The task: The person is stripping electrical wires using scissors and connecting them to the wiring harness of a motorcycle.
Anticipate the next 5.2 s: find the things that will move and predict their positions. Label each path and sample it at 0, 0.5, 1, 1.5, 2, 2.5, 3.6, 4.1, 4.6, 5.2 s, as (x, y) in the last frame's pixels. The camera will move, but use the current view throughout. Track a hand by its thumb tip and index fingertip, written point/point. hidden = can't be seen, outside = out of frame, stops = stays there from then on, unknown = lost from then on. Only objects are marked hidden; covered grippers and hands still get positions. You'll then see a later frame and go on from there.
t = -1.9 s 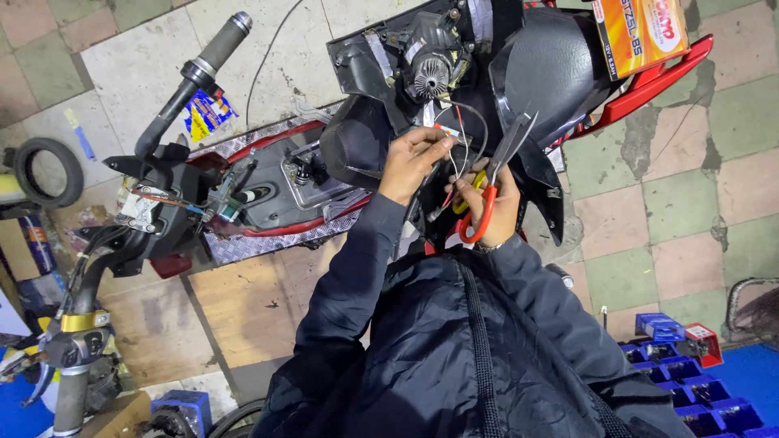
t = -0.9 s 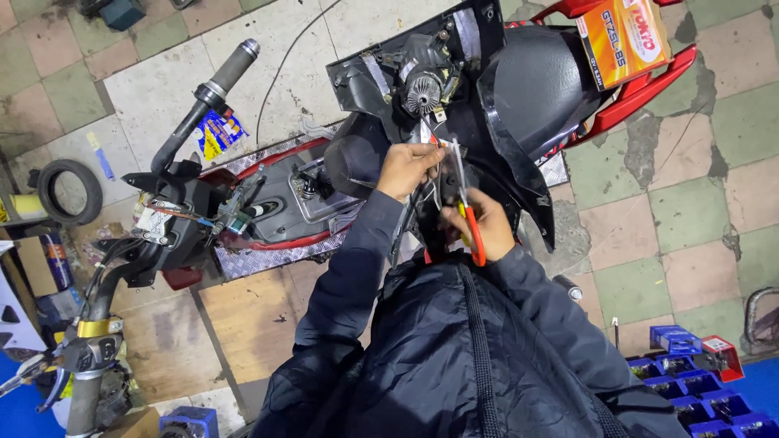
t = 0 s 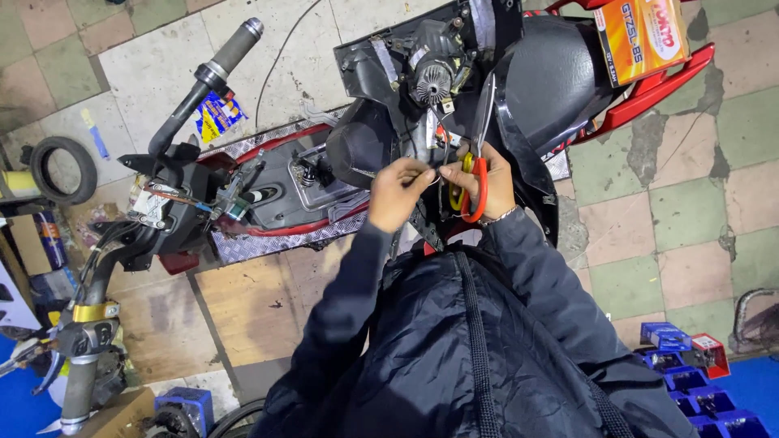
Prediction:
scissors with red and yellow handles: (477, 156) (484, 153) (481, 154) (479, 154) (477, 155) (477, 156) (479, 154) (484, 155) (490, 213) (475, 203)
left hand: (431, 171)/(427, 164) (459, 215)/(450, 200) (445, 200)/(441, 196) (442, 189)/(437, 183) (445, 187)/(439, 182) (443, 187)/(438, 182) (442, 181)/(437, 174) (441, 181)/(435, 168) (421, 172)/(411, 159) (421, 172)/(409, 160)
right hand: (439, 170)/(456, 156) (446, 168)/(465, 152) (444, 169)/(463, 153) (441, 171)/(460, 154) (439, 173)/(458, 153) (438, 177)/(455, 156) (441, 176)/(460, 153) (443, 174)/(462, 155) (473, 226)/(484, 199) (455, 208)/(459, 209)

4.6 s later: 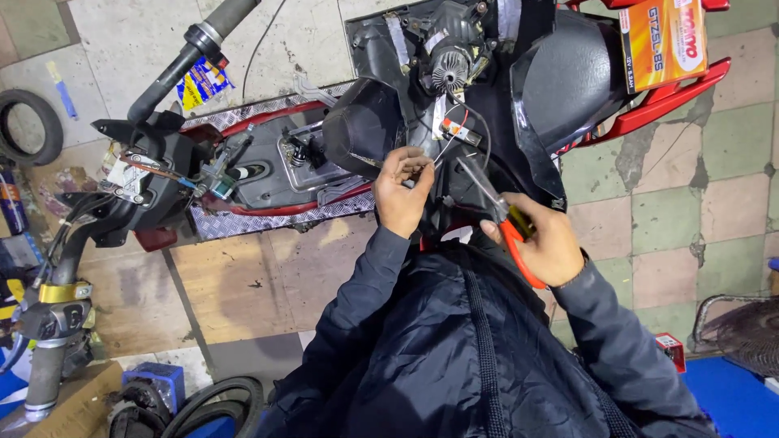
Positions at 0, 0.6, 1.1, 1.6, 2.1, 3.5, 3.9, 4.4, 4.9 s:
scissors with red and yellow handles: (499, 214) (484, 203) (482, 203) (483, 203) (485, 201) (537, 150) (536, 148) stops
black cable with white wire and connector: (448, 148) (447, 147) (447, 147) (448, 148) (467, 147) (480, 141) stops
left hand: (429, 165)/(420, 151) (430, 165)/(419, 152) (428, 165)/(417, 153) (431, 166)/(418, 154) (423, 167)/(410, 155) (487, 108)/(489, 98) (491, 113)/(488, 107) stops
right hand: (481, 227)/(494, 200) (463, 206)/(465, 207) (459, 208)/(463, 210) (461, 204)/(465, 206) (462, 208)/(469, 208) (515, 168)/(543, 140) (511, 163)/(534, 138) (516, 164)/(532, 136) (515, 156)/(535, 131)

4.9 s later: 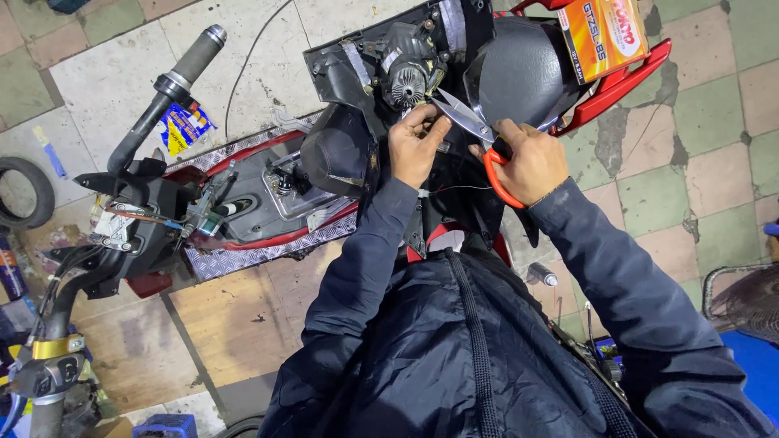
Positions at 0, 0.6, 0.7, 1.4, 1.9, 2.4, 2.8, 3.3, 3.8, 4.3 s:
scissors with red and yellow handles: (493, 141) (490, 135) (490, 134) (539, 112) (530, 80) (527, 84) (527, 88) (563, 111) (549, 80) (549, 80)
black cable with white wire and connector: (448, 148) (448, 147) (448, 147) (471, 138) (473, 135) (466, 144) (472, 144) (469, 143) (478, 150) (478, 150)
left hand: (449, 117)/(445, 112) (444, 116)/(445, 113) (443, 116)/(444, 114) (441, 110)/(446, 105) (454, 130)/(443, 120) (482, 169)/(486, 167) (482, 169)/(482, 163) (467, 156)/(469, 149) (517, 171)/(513, 167) (683, 96)/(680, 84)
right hand: (479, 155)/(495, 129) (478, 151)/(494, 125) (477, 152)/(493, 126) (520, 103)/(524, 126) (529, 104)/(538, 71) (532, 113)/(532, 68) (534, 124)/(538, 76) (555, 128)/(568, 91) (637, 57)/(687, 6) (623, 79)/(657, 53)

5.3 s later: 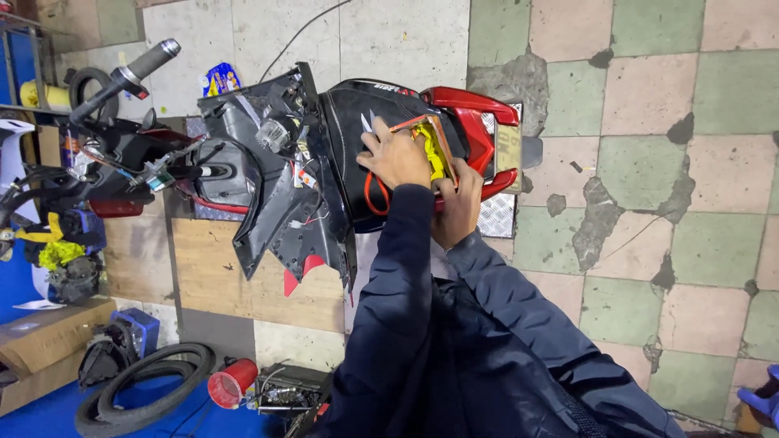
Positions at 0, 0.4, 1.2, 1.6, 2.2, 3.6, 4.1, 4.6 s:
orange cardboard battery box of tubing pieces: (431, 151) (426, 147) (425, 152) (441, 147) (439, 154) (402, 188) hidden hidden
black cable with white wire and connector: (316, 207) (316, 207) (316, 207) (316, 207) (316, 207) (301, 217) (285, 224) (285, 225)
small red heat-shrink sleeve: hidden hidden hidden (360, 178) (353, 211) (250, 217) (262, 216) (261, 216)
left hand: (420, 140)/(412, 141) (415, 133)/(417, 128) (412, 143)/(413, 139) (367, 183)/(355, 172) (358, 217)/(353, 198) (252, 221)/(254, 210) (252, 209)/(263, 205) (253, 210)/(263, 206)
right hand: (422, 191)/(437, 187) (425, 182)/(433, 182) (416, 181)/(434, 187) (422, 187)/(449, 184) (418, 197)/(444, 190) (289, 227)/(292, 224) (260, 232)/(262, 228) (257, 234)/(260, 230)

